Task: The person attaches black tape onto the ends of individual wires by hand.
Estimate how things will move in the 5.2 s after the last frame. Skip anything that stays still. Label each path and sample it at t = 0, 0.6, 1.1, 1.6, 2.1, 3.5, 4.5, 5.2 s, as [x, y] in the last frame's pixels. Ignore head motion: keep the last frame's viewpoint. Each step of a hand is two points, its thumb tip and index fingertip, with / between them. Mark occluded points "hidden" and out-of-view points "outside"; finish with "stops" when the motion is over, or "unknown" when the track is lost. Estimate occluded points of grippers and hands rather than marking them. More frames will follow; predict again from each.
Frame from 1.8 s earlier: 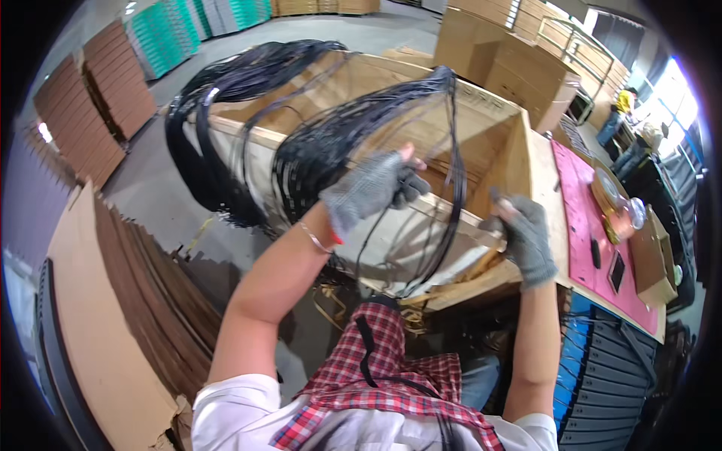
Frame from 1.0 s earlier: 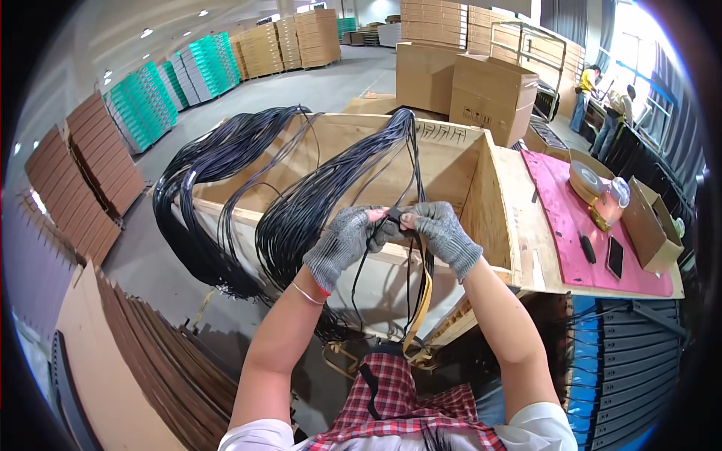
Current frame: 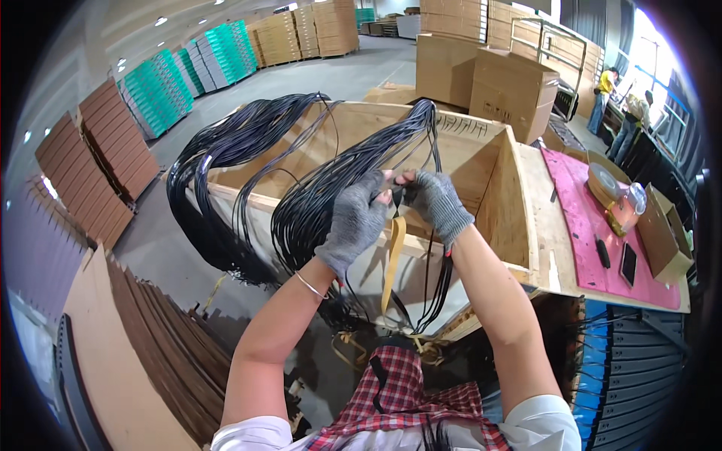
black tape strip with tan backing: [395, 250] [399, 246] [390, 252] [389, 243] [387, 254] [419, 272] [407, 249] [407, 247]
thin black wire: [393, 180] [399, 195] [381, 203] [384, 200] [383, 205] [392, 197] [398, 205] [385, 207]
left hand: [386, 190]/[387, 171] [397, 200]/[404, 190] [377, 208]/[372, 209] [383, 208]/[385, 219] [383, 214]/[376, 216] [391, 204]/[386, 211] [388, 212]/[393, 223] [372, 208]/[374, 219]
right hand: [408, 172]/[403, 173] [398, 195]/[390, 190] [388, 192]/[394, 201] [393, 191]/[380, 194] [386, 191]/[386, 195] [398, 184]/[396, 192] [415, 187]/[392, 193] [391, 204]/[395, 205]

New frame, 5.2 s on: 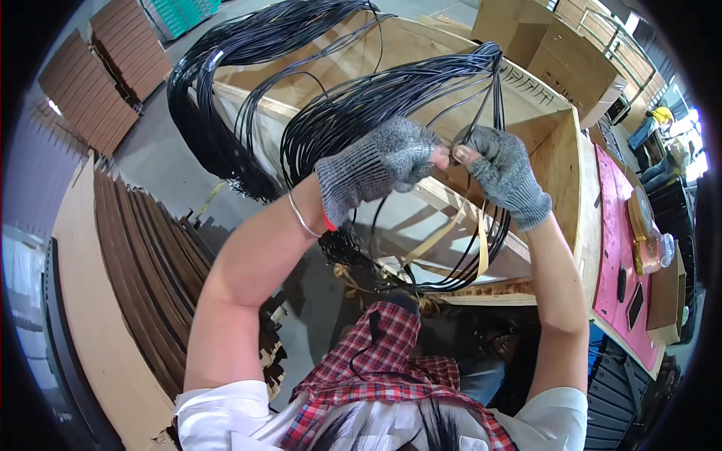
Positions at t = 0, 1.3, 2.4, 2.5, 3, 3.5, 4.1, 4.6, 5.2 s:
black tape strip with tan backing: [465, 214] hidden [491, 381] [475, 388] [533, 359] [543, 359] [500, 406] outside hidden
thin black wire: hidden [383, 129] [361, 226] [396, 292] [398, 345] [491, 385] [474, 385] [501, 396] [528, 375]
left hand: [439, 151]/[435, 166] [402, 120]/[385, 108] [358, 240]/[364, 238] [405, 305]/[411, 298] [390, 341]/[384, 344] [412, 377]/[412, 374] [470, 410]/[480, 391] [479, 394]/[487, 386] [497, 402]/[517, 393]

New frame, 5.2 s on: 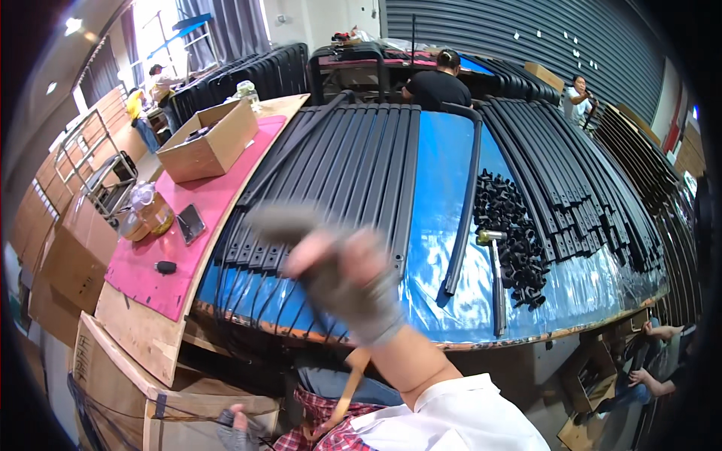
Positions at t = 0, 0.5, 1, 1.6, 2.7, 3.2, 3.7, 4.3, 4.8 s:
black tape strip with tan backing: [350, 389] [303, 381] hidden hidden outside outside hidden hidden [208, 414]
thin black wire: [217, 419] [226, 434] hidden hidden outside outside [178, 433] [183, 445] [204, 447]
left hand: [257, 429]/[243, 413] [244, 433]/[244, 419] [232, 444]/[236, 430] [214, 374]/[216, 356] [123, 447]/[124, 437] outside [186, 441]/[178, 432] outside/[186, 449] outside
right hand: [359, 254]/[298, 280] [244, 433]/[241, 427] [239, 431]/[231, 422] [251, 440]/[252, 440] [207, 422]/[211, 425] [202, 448]/[212, 447] [106, 415]/[117, 416] [200, 430]/[211, 427] [149, 363]/[147, 373]

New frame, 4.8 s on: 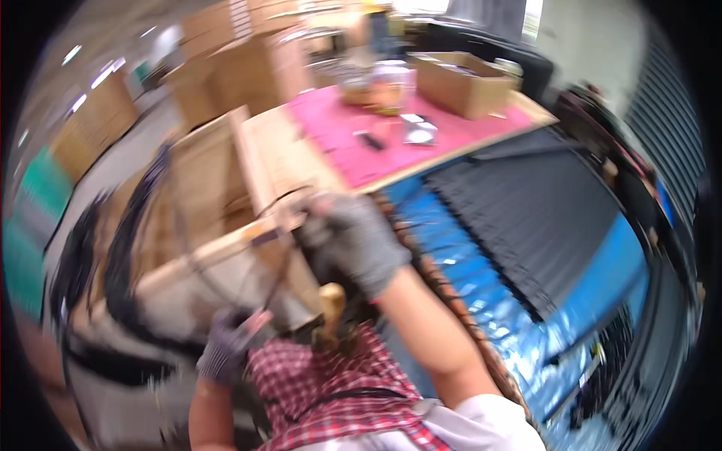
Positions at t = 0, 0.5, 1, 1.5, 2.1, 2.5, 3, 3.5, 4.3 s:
black tape strip with tan backing: [331, 295] [260, 302] [277, 305] [278, 309] [501, 382] [329, 351] [257, 307] [251, 306] [241, 323]
thin black wire: [262, 310] [236, 276] [230, 280] [211, 261] [220, 278] [225, 292] [208, 255] [226, 275] [225, 284]
left hand: [267, 328]/[265, 325] [231, 285]/[247, 283] [225, 286]/[239, 282] [214, 257]/[227, 252] [221, 272]/[231, 262] [217, 293]/[225, 282] [210, 256]/[223, 250] [221, 282]/[233, 281] [219, 296]/[235, 294]
right hand: [319, 205]/[300, 210] [244, 226]/[239, 231] [238, 256]/[240, 263] [255, 254]/[251, 262] [572, 313]/[527, 306] [290, 329]/[295, 334] [240, 271]/[246, 274] [234, 271]/[241, 277] [232, 285]/[240, 291]

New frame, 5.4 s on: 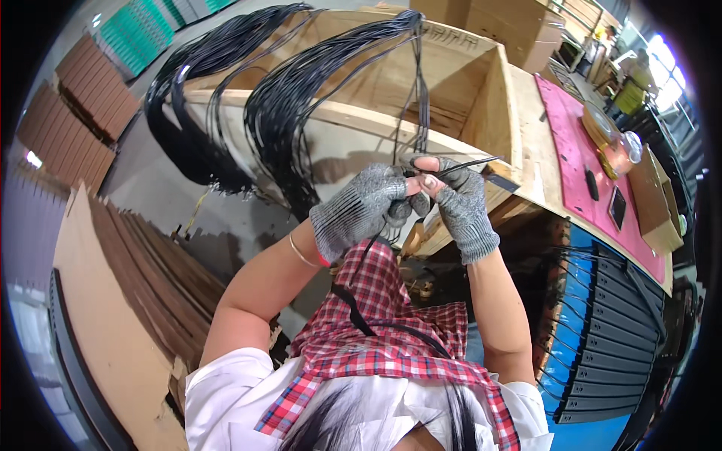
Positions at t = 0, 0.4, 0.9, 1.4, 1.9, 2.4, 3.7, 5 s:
black tape strip with tan backing: [415, 231] [404, 221] [428, 265] [425, 271] [415, 250] [411, 254] hidden [403, 261]
thin black wire: [415, 174] [408, 200] [425, 250] [428, 255] [414, 236] [409, 238] [400, 285] [402, 246]
left hand: [420, 185]/[429, 197] [400, 210]/[393, 212] [419, 254]/[414, 265] [420, 261]/[420, 271] [409, 243]/[408, 236] [411, 250]/[406, 262] [397, 283]/[398, 285] [401, 244]/[408, 231]
right hand: [424, 180]/[418, 164] [412, 193]/[413, 196] [426, 243]/[427, 244] [434, 256]/[420, 244] [414, 229]/[420, 234] [425, 237]/[413, 232] [400, 294]/[410, 280] [387, 258]/[386, 264]

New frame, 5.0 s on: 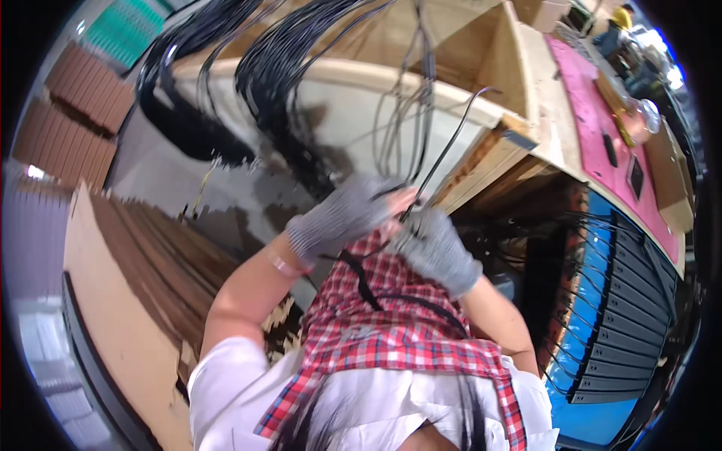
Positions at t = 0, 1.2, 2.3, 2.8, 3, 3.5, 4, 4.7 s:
black tape strip with tan backing: [411, 225] [429, 211] [418, 210] [398, 200] [403, 203] [396, 206] [411, 211] [413, 196]
thin black wire: [408, 209] [403, 173] [412, 188] [395, 166] [400, 179] [393, 192] [411, 203] [412, 189]
left hand: [408, 207]/[414, 192] [404, 178]/[410, 185] [406, 188]/[400, 196] [378, 184]/[384, 171] [383, 190]/[387, 180] [388, 196]/[387, 190] [402, 211]/[403, 222] [406, 205]/[404, 212]
right hand: [392, 223]/[392, 230] [435, 192]/[429, 204] [416, 170]/[413, 178] [410, 149]/[398, 151] [408, 171]/[397, 161] [394, 186]/[398, 188] [421, 202]/[404, 187] [422, 175]/[420, 190]

